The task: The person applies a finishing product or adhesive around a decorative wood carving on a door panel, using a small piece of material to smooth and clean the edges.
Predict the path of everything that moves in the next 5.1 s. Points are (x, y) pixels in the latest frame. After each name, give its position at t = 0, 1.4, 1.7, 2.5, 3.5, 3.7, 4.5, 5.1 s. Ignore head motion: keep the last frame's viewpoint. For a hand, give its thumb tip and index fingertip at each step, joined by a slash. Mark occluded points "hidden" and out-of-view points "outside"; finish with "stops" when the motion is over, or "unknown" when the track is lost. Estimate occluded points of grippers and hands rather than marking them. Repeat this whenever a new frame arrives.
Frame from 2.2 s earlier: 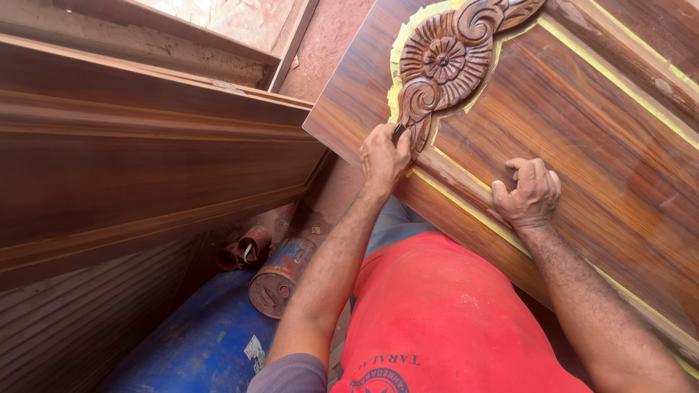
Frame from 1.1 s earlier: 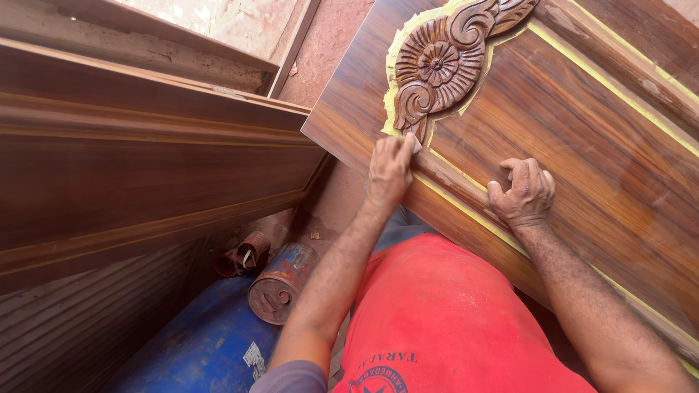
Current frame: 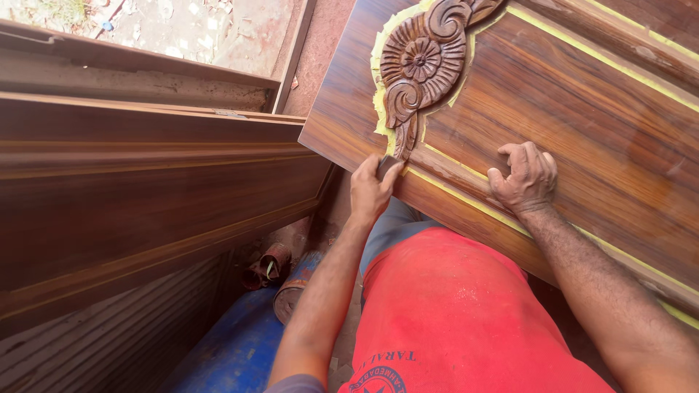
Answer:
small folded piece of sandpaper: (387, 166) (400, 149) (400, 149) (407, 117) (411, 159) (397, 152) (399, 140) (379, 185)
left hand: (401, 162)/(387, 166) (418, 135)/(403, 145) (419, 127)/(399, 140) (423, 121)/(398, 136) (426, 165)/(414, 165) (405, 154)/(400, 142) (397, 145)/(399, 135) (383, 175)/(383, 169)
right hand: (498, 167)/(504, 152) (498, 171)/(507, 159) (499, 172)/(507, 160) (499, 175)/(507, 164) (502, 174)/(508, 163) (502, 177)/(509, 166) (496, 179)/(504, 167) (496, 175)/(501, 162)

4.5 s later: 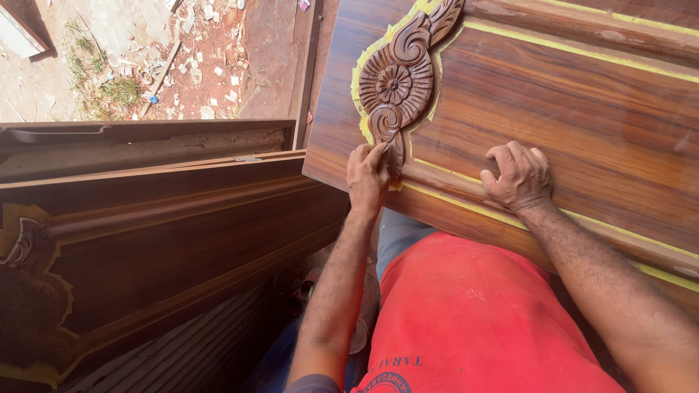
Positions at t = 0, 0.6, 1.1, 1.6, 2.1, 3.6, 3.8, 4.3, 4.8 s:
small folded piece of sandpaper: (386, 148) (375, 194) (370, 157) (379, 173) (380, 172) (358, 162) (360, 152) hidden hidden
left hand: (385, 154)/(385, 144) (378, 184)/(377, 178) (374, 167)/(371, 158) (380, 174)/(382, 167) (380, 180)/(375, 167) (355, 160)/(361, 154) (362, 150)/(359, 143) (363, 108)/(356, 90) (392, 99)/(390, 80)
right hand: (489, 169)/(493, 157) (488, 166)/(490, 153) (489, 163)/(489, 151) (512, 152)/(514, 139) (482, 112)/(476, 98) (486, 115)/(483, 104) (497, 99)/(490, 90) (424, 55)/(459, 12) (427, 53)/(468, 13)

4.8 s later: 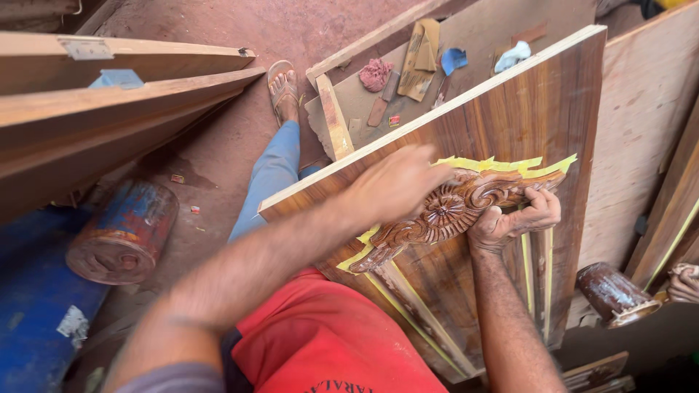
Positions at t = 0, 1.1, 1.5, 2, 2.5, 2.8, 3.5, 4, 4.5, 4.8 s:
small folded piece of sandpaper: hidden (468, 182) (479, 182) (483, 177) (455, 157) (476, 157) (407, 208) (457, 285) (482, 332) (472, 339)
left hand: (422, 194)/(437, 176) (462, 185)/(468, 176) (475, 186)/(484, 171) (468, 181)/(476, 170) (456, 170)/(449, 168) (484, 163)/(480, 161) (426, 198)/(413, 200) (464, 287)/(452, 286) (484, 336)/(473, 331) (473, 344)/(464, 339)
right hand: (491, 208)/(523, 194) (473, 205)/(500, 193) (472, 204)/(494, 190) (467, 197)/(489, 183) (468, 196)/(489, 183) (476, 193)/(491, 182) (514, 192)/(520, 172) (454, 253)/(431, 238) (508, 315)/(511, 294) (477, 259)/(466, 240)

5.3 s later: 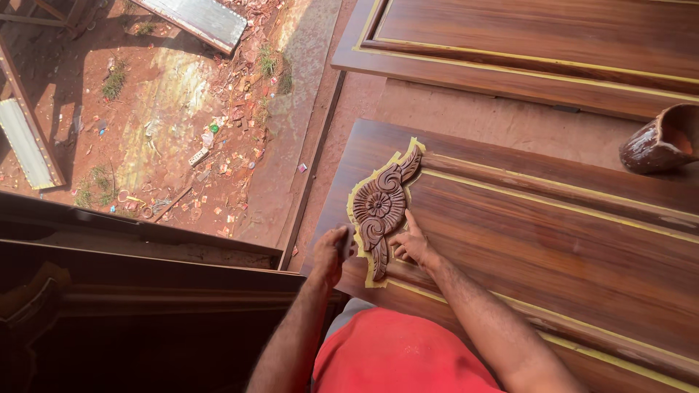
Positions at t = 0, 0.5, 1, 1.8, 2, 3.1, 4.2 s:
small folded piece of sandpaper: (348, 238) (338, 191) (336, 225) (446, 258) (452, 254) (449, 257) (456, 265)
left hand: (341, 229)/(347, 231) (338, 182)/(346, 187) (333, 214)/(339, 220) (410, 255)/(410, 266) (414, 255)/(413, 263) (353, 219)/(334, 214) (295, 108)/(281, 49)
right hand: (397, 236)/(407, 212) (445, 282)/(440, 271) (430, 257)/(427, 255) (443, 268)/(438, 254) (449, 260)/(447, 245) (443, 263)/(438, 252) (445, 267)/(439, 256)

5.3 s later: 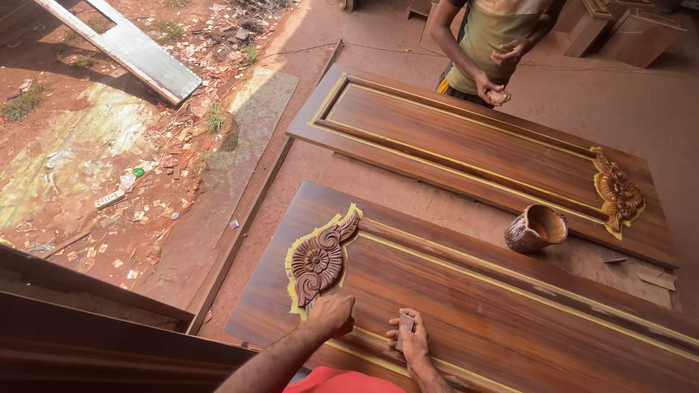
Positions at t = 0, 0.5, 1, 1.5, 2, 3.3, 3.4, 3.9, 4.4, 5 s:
small folded piece of sandpaper: (405, 327) (376, 295) (358, 239) (365, 238) (368, 249) (363, 252) (361, 251) (353, 245) (345, 262) (336, 261)
left hand: (345, 321)/(344, 312) (307, 286)/(300, 271) (311, 281)/(305, 271) (313, 286)/(307, 272) (317, 289)/(311, 273) (321, 288)/(314, 272) (321, 290)/(314, 272) (323, 290)/(316, 274) stops
right hand: (402, 335)/(400, 317) (380, 296)/(372, 295) (360, 233)/(356, 237) (366, 241)/(361, 241) (367, 239)/(367, 248) (367, 246)/(367, 249) (365, 245)/(366, 249) (352, 242)/(349, 249) (349, 258)/(347, 262) (342, 267)/(345, 271)

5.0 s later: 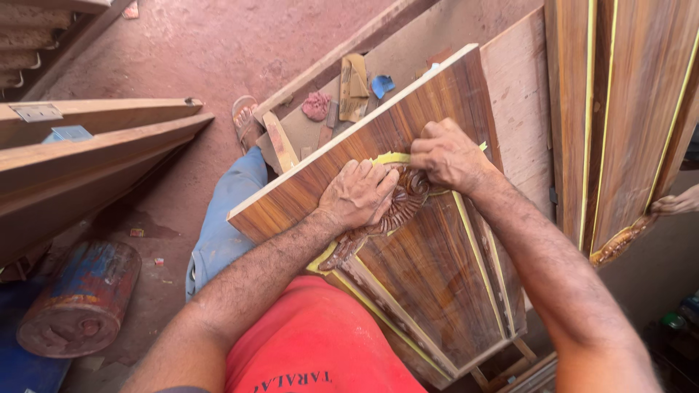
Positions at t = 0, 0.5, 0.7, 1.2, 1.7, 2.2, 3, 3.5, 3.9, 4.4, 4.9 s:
small folded piece of sandpaper: (419, 149) (414, 144) (407, 154) (414, 179) (421, 206) (404, 263) (377, 263) hidden hidden hidden (343, 160)
left hand: (389, 197)/(395, 172) (381, 199)/(390, 175) (343, 220)/(352, 198) (327, 234)/(337, 223) (369, 216)/(378, 195) (324, 163)/(344, 147) (376, 269)/(386, 259) (233, 216)/(226, 199) (221, 162)/(220, 133) (343, 160)/(353, 130) (341, 185)/(358, 151)
right hand: (415, 154)/(415, 165) (422, 137)/(416, 144) (416, 147)/(407, 153) (378, 192)/(373, 190) (433, 199)/(420, 201) (407, 261)/(401, 261) (367, 260)/(367, 260) (358, 257)/(365, 253) (362, 284)/(373, 280) outside outside

